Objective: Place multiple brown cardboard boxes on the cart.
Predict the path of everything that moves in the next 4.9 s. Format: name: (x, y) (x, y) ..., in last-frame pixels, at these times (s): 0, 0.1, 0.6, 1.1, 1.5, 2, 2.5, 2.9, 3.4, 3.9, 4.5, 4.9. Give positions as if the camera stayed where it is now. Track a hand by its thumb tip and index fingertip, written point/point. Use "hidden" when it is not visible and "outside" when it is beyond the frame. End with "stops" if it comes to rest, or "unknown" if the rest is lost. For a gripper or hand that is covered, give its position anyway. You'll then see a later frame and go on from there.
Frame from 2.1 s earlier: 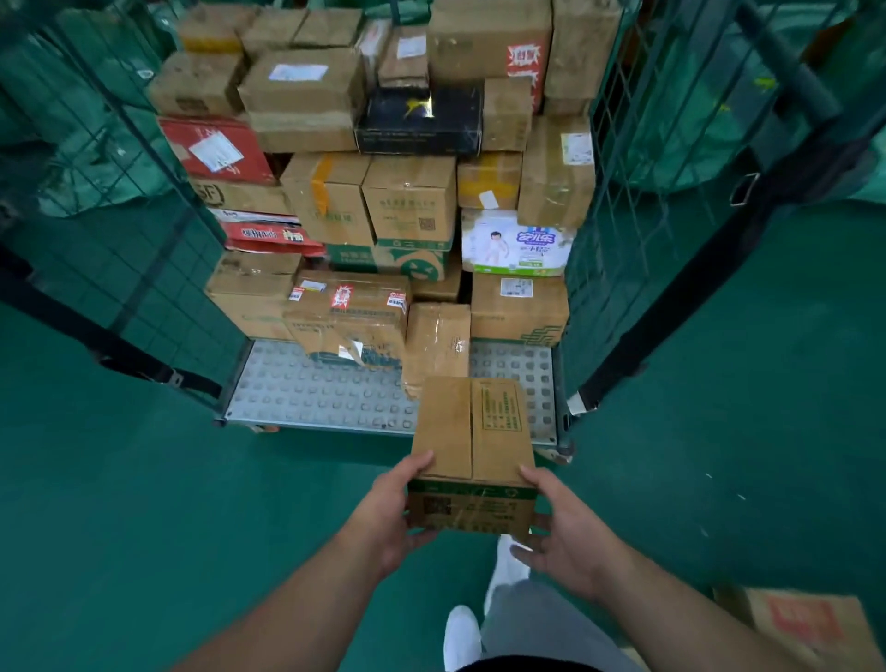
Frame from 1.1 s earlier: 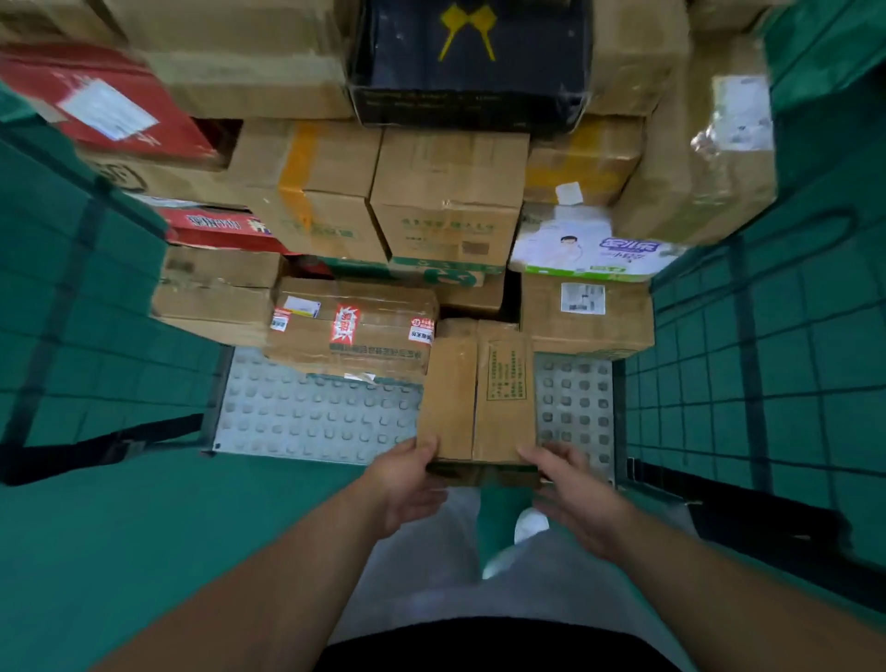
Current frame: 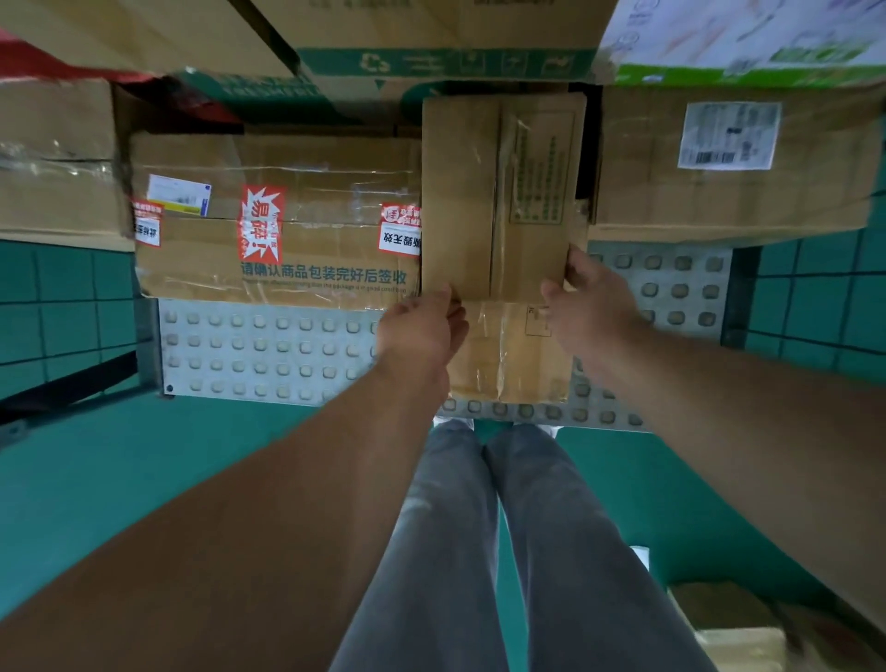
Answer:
small brown box with green print: (501, 198) (502, 200) (506, 237) stops
left hand: (449, 292)/(450, 301) (451, 291)/(452, 294) (527, 464)/(541, 486) outside outside outside outside outside outside outside outside outside
right hand: (545, 286)/(548, 249) (540, 278)/(545, 240) (624, 525)/(603, 522) outside outside outside outside outside outside outside outside outside

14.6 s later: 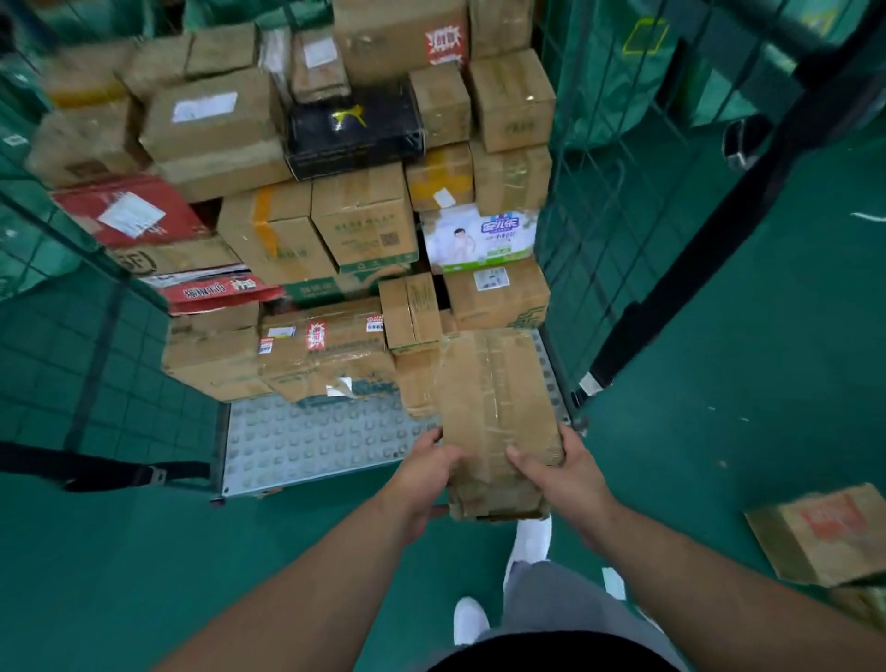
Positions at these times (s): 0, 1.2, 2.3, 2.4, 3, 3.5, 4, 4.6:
worn taped brown box with red stamp: (498, 421) (475, 278) (475, 266) stops
left hand: (471, 453)/(464, 427) (474, 292)/(480, 301) (463, 278)/(469, 286) (458, 276)/(463, 286) (506, 308)/(505, 320) (695, 555)/(683, 561) outside outside
right hand: (506, 456)/(526, 431) (492, 266)/(493, 241) (500, 236)/(527, 252) (512, 243)/(535, 260) (539, 355)/(530, 363) (694, 638)/(678, 624) outside outside

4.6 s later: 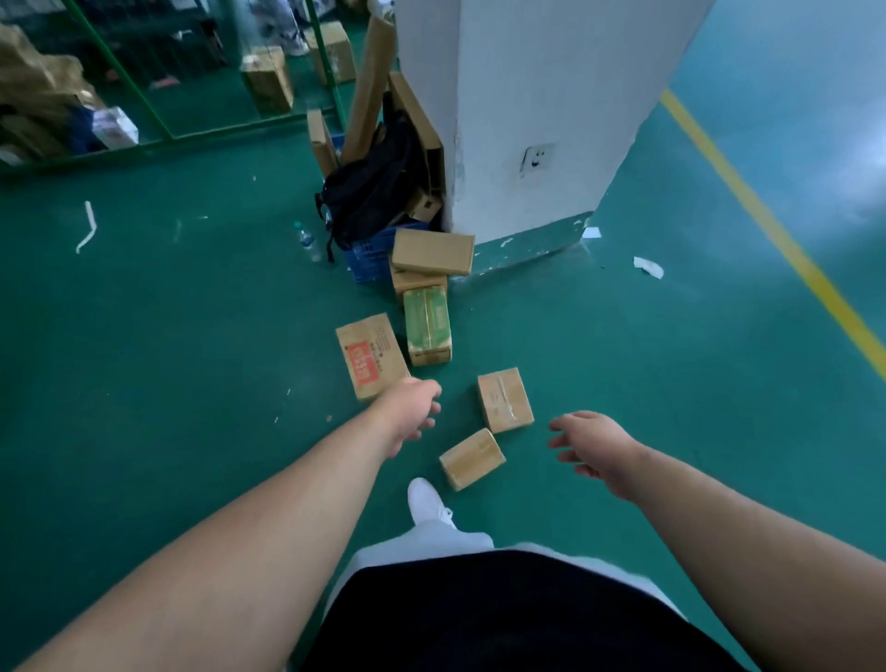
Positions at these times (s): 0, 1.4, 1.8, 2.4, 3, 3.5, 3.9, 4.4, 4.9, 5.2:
green-topped cardboard box: (428, 324) (428, 324) (428, 320) (424, 296) (370, 360) outside outside outside outside outside
left hand: (435, 389)/(438, 394) (412, 313)/(413, 318) (416, 336)/(406, 335) (409, 293)/(408, 288) (369, 404)/(338, 397) outside outside outside outside outside
right hand: (557, 422)/(549, 429) (472, 312)/(473, 322) (447, 339)/(445, 336) (447, 290)/(448, 293) (406, 340)/(406, 355) outside outside outside outside outside

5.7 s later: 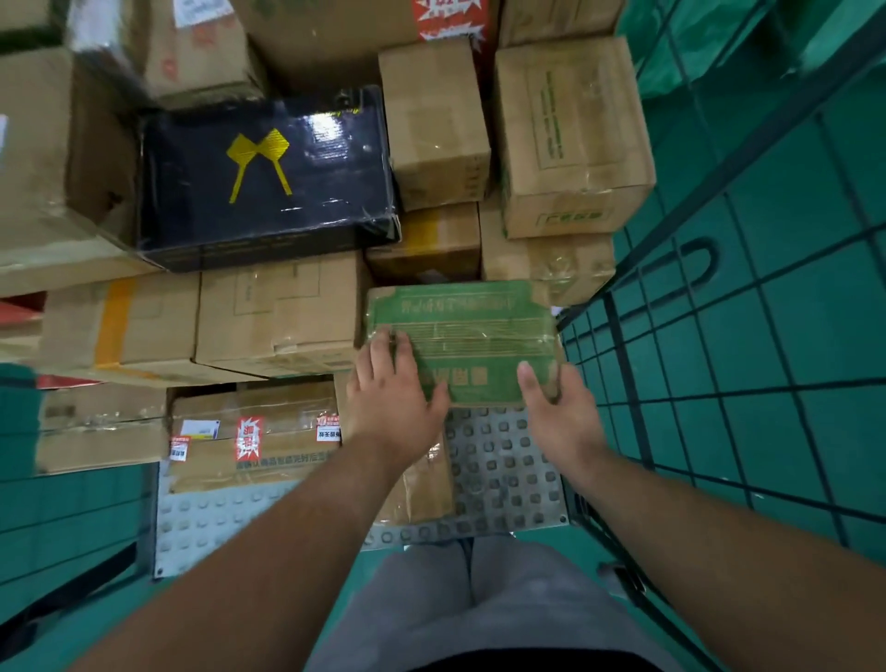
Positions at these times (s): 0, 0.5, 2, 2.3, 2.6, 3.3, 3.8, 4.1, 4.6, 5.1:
left hand: (443, 373)/(398, 328) (451, 386)/(403, 321) outside outside outside outside outside outside outside outside
right hand: (523, 362)/(539, 392) (528, 329)/(537, 351) outside outside outside outside outside outside outside outside

